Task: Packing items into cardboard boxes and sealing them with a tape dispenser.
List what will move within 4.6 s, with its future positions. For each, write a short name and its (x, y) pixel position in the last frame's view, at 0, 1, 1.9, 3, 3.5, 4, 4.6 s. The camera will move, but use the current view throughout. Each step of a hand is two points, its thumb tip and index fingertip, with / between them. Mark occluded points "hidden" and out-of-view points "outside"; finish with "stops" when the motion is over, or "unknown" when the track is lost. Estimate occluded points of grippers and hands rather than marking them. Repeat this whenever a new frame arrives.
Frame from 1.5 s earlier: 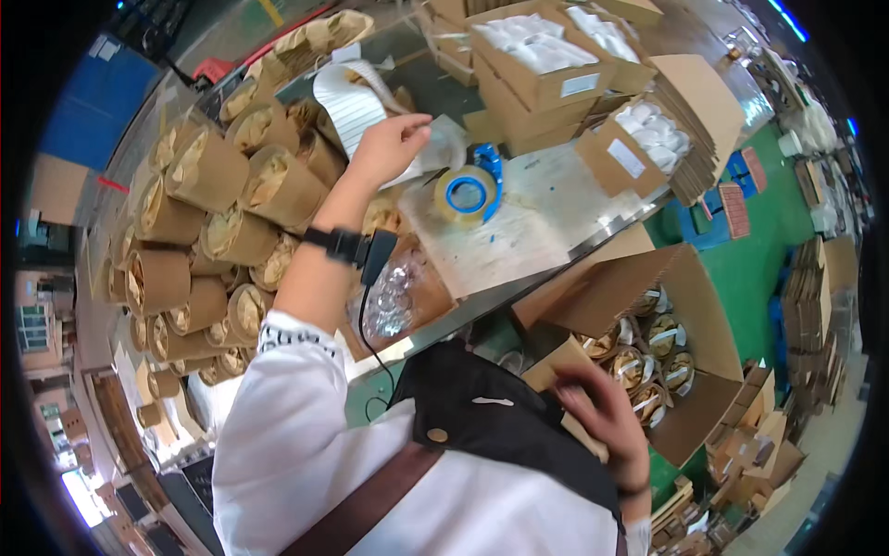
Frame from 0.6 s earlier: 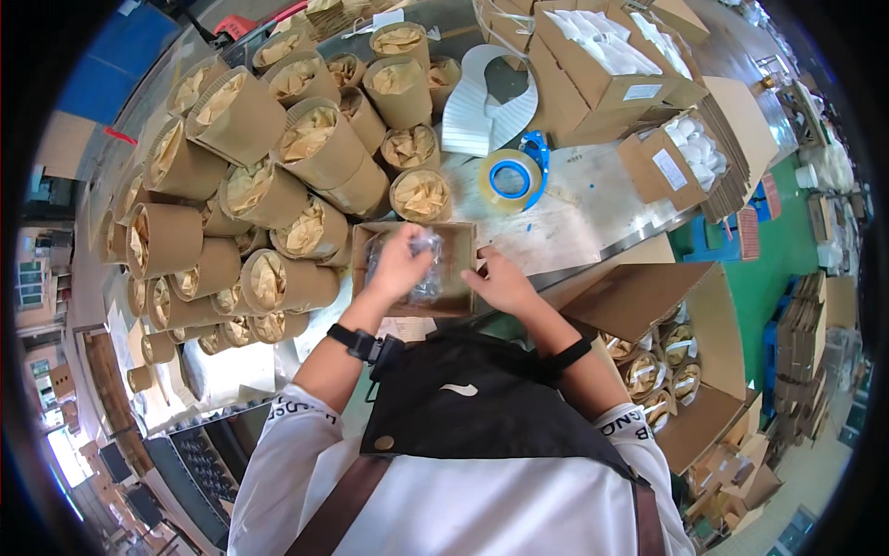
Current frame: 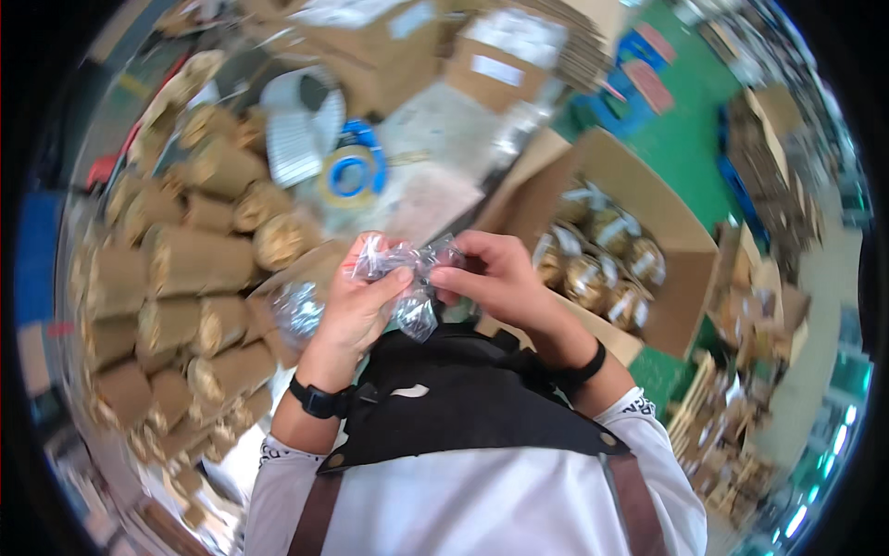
blue tape dispenser: (353, 170) (353, 170) (353, 170) (353, 170) (353, 170) (392, 187) (405, 223)
bunch of clear plastic packets: (407, 275) (603, 265) (595, 283) hidden hidden hidden hidden
small clear plastic packet: hidden hidden hidden (337, 296) (538, 282) (559, 259) hidden
left hand: (411, 271)/(396, 245) (607, 296)/(595, 282) (589, 274)/(590, 276) (341, 300)/(337, 290) (487, 296)/(479, 282) (406, 209)/(387, 201) (435, 256)/(415, 241)
right hand: (444, 267)/(449, 267) (633, 267)/(624, 260) (637, 312)/(625, 321) (600, 288)/(598, 279) (551, 284)/(546, 271) (580, 290)/(579, 281) (571, 17)/outside

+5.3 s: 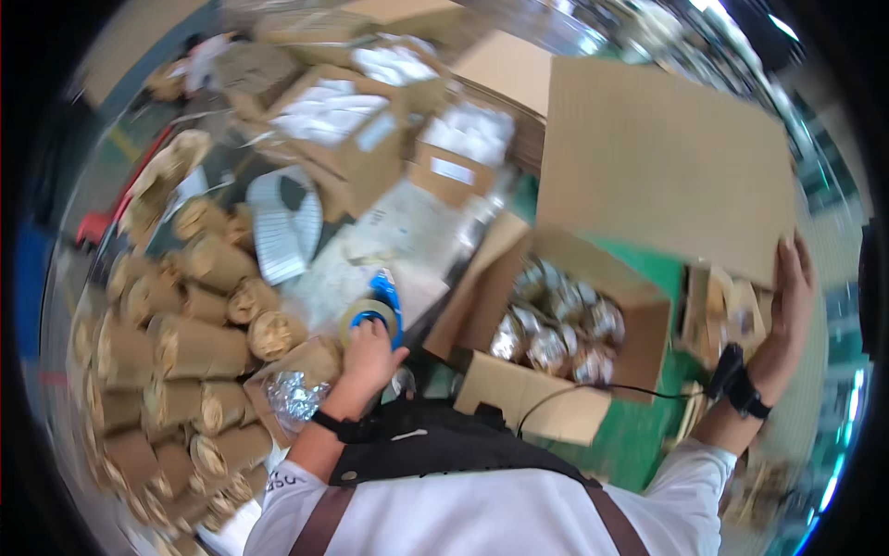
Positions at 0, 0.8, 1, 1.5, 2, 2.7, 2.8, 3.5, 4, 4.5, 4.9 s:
blue tape dispenser: (374, 317) (374, 321) (374, 321) (374, 321) (374, 321) (374, 321) (374, 321) (374, 321) (374, 321) (470, 282) (605, 323)
cardboard carton of wrapped goods: (553, 327) (553, 327) (553, 327) (549, 343) (560, 344) (537, 345) (541, 346) (538, 334) (498, 322) (514, 347) (553, 328)
flat cardboard sheet: (664, 167) (562, 330) (562, 333) (562, 333) (562, 333) (562, 333) (562, 333) hidden hidden hidden hidden
left hand: (403, 350)/(382, 323) (501, 293)/(507, 284) (525, 326)/(505, 283) (497, 323)/(490, 289) (523, 362)/(519, 308) (473, 363)/(506, 349) (476, 362)/(510, 347) (548, 360)/(553, 332) (549, 324)/(544, 302) (524, 319)/(517, 320) (532, 336)/(543, 310)
right hand: (782, 246)/(778, 232) (540, 363)/(554, 328) (608, 383)/(652, 359) (588, 396)/(600, 386) (655, 380)/(651, 360) (594, 422)/(589, 393) (596, 420)/(593, 392) (589, 314)/(599, 291) (449, 307)/(450, 303) (491, 287)/(496, 240) (625, 346)/(617, 310)

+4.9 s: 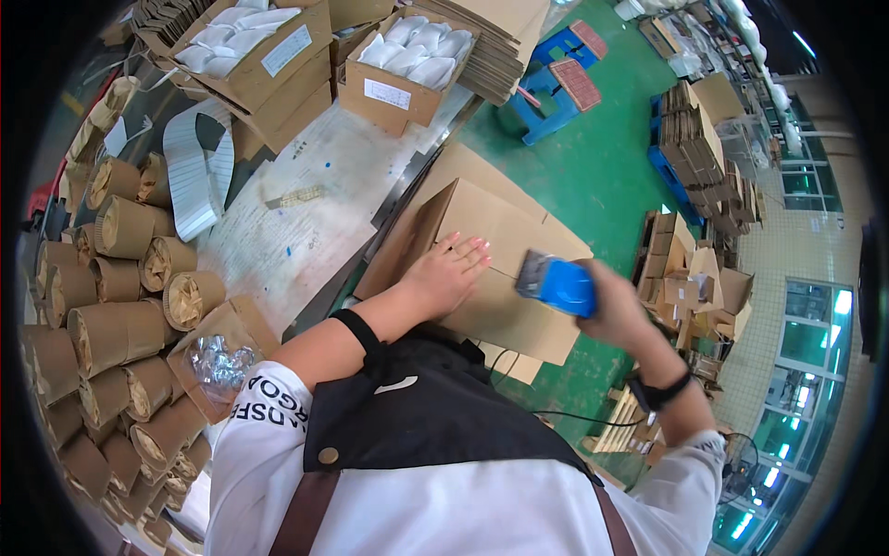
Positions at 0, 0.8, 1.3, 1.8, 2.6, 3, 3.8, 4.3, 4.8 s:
blue tape dispenser: (558, 285) (538, 292) (456, 255) (485, 260) (626, 340) (577, 298) (305, 180) hidden hidden
cardboard carton of wrapped goods: (497, 271) (487, 270) (487, 270) (479, 275) (508, 286) (464, 266) (467, 273) (469, 270) (441, 298)
left hand: (470, 286)/(484, 256) (506, 269)/(509, 275) (412, 233)/(412, 239) (477, 200)/(494, 197) (555, 276)/(568, 248) (533, 334)/(536, 314) (323, 213)/(299, 187) (457, 197)/(475, 223) (501, 240)/(504, 266)
right hand: (580, 310)/(574, 267) (556, 311)/(555, 268) (465, 278)/(462, 222) (495, 257)/(504, 234) (624, 335)/(619, 340) (572, 305)/(576, 306) (572, 305)/(560, 299) (535, 307)/(517, 297) (472, 339)/(451, 331)

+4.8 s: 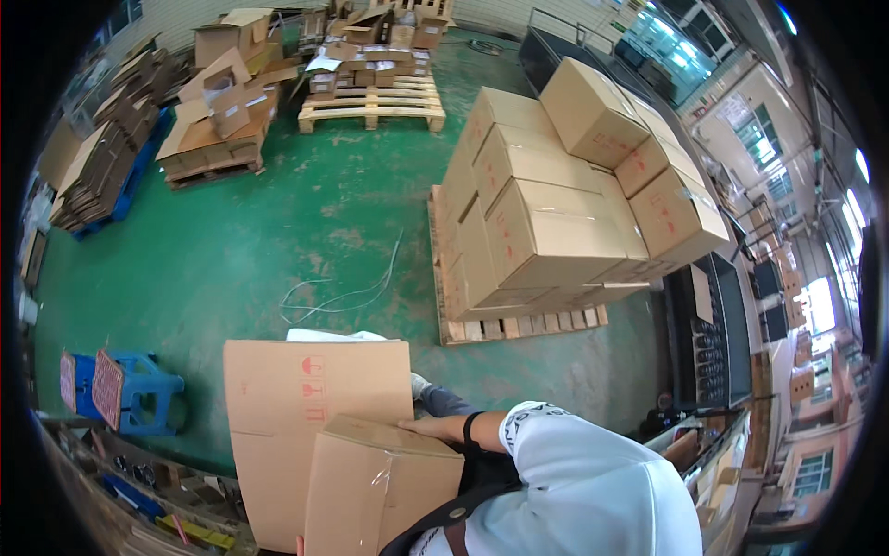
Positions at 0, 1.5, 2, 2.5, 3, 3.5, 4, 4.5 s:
cardboard carton of wrapped goods: (381, 489) (626, 219) (603, 230) (608, 204) (609, 193) (603, 198) stops
left hand: (302, 504)/(317, 478) (619, 244)/(608, 251) (596, 161)/(588, 179) (604, 125)/(592, 120) (600, 117)/(591, 124) (588, 180)/(577, 188) (597, 281)/(587, 274) (594, 277)/(572, 249)
right hand: (397, 422)/(400, 433) (674, 219)/(679, 208) (643, 308)/(609, 304) (641, 277)/(619, 277) (646, 256)/(626, 264) (640, 279)/(635, 281) (622, 270)/(618, 275) (618, 272)/(614, 276)

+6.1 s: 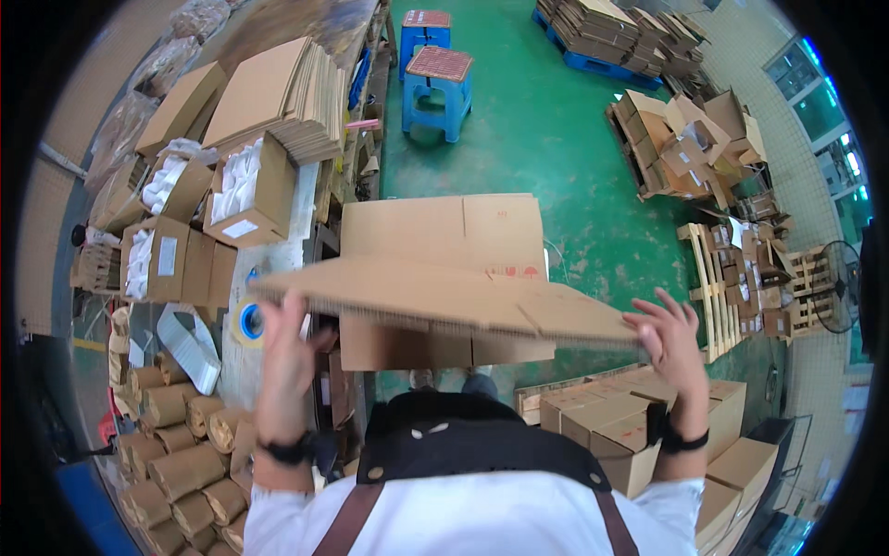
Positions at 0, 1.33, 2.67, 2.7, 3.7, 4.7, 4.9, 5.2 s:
blue tape dispenser: (250, 316) (250, 316) (250, 316) (250, 316) (253, 295) (515, 313) (472, 317) (357, 308)
empty cardboard carton: (447, 306) (493, 297) (478, 296) (469, 295) (437, 306) stops
left hand: (295, 292)/(277, 274) (481, 374)/(527, 325) (383, 261)/(377, 240) (378, 262)/(370, 240) (423, 270)/(402, 247) (460, 292)/(469, 299) (435, 289)/(440, 298) (356, 287)/(363, 293)
right hand: (639, 332)/(641, 309) (547, 341)/(538, 273) (575, 259)/(592, 220) (563, 262)/(580, 220) (282, 274)/(286, 239) (564, 324)/(543, 278) (523, 343)/(494, 274) (402, 335)/(377, 272)

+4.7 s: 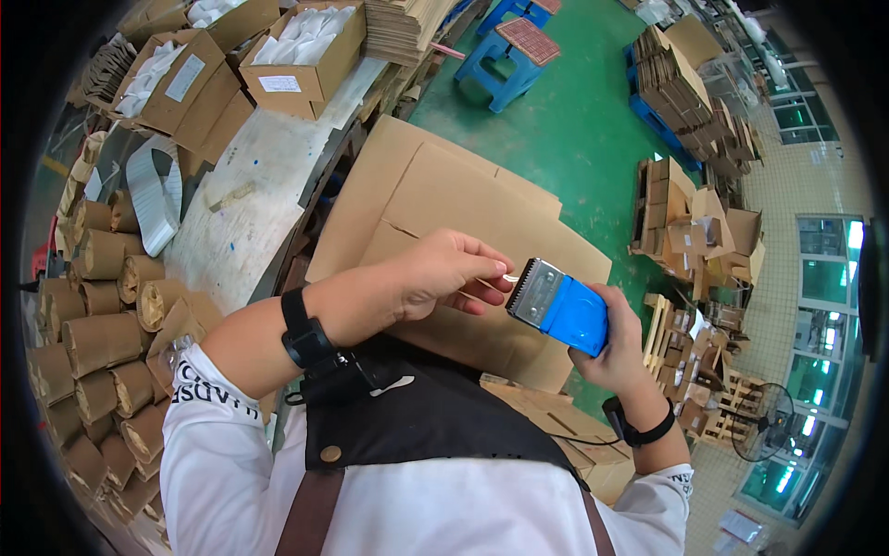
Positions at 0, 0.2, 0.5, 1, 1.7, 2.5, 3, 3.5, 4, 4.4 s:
blue tape dispenser: (560, 307) (533, 295) (421, 232) (479, 241) (575, 340) (571, 373) (657, 350) (199, 234) (208, 265) (208, 265)
empty cardboard carton: (465, 271) (465, 271) (465, 271) (471, 268) (486, 269) (483, 228) (517, 341) (476, 247) (365, 207) (365, 207)
left hand: (507, 261)/(508, 271) (478, 245)/(475, 256) (374, 202)/(376, 211) (469, 177)/(489, 183) (452, 227)/(479, 189) (280, 192)/(323, 186) (507, 339)/(471, 267) (243, 247)/(215, 251) (184, 197)/(198, 191) (84, 111)/(89, 116)
right hand: (579, 334)/(587, 286) (546, 337)/(555, 261) (439, 280)/(438, 200) (492, 231)/(502, 235) (569, 341)/(580, 341) (563, 360)/(564, 360) (652, 398)/(636, 350) (517, 367)/(501, 336) (359, 9)/(365, 3) (375, 10)/outside

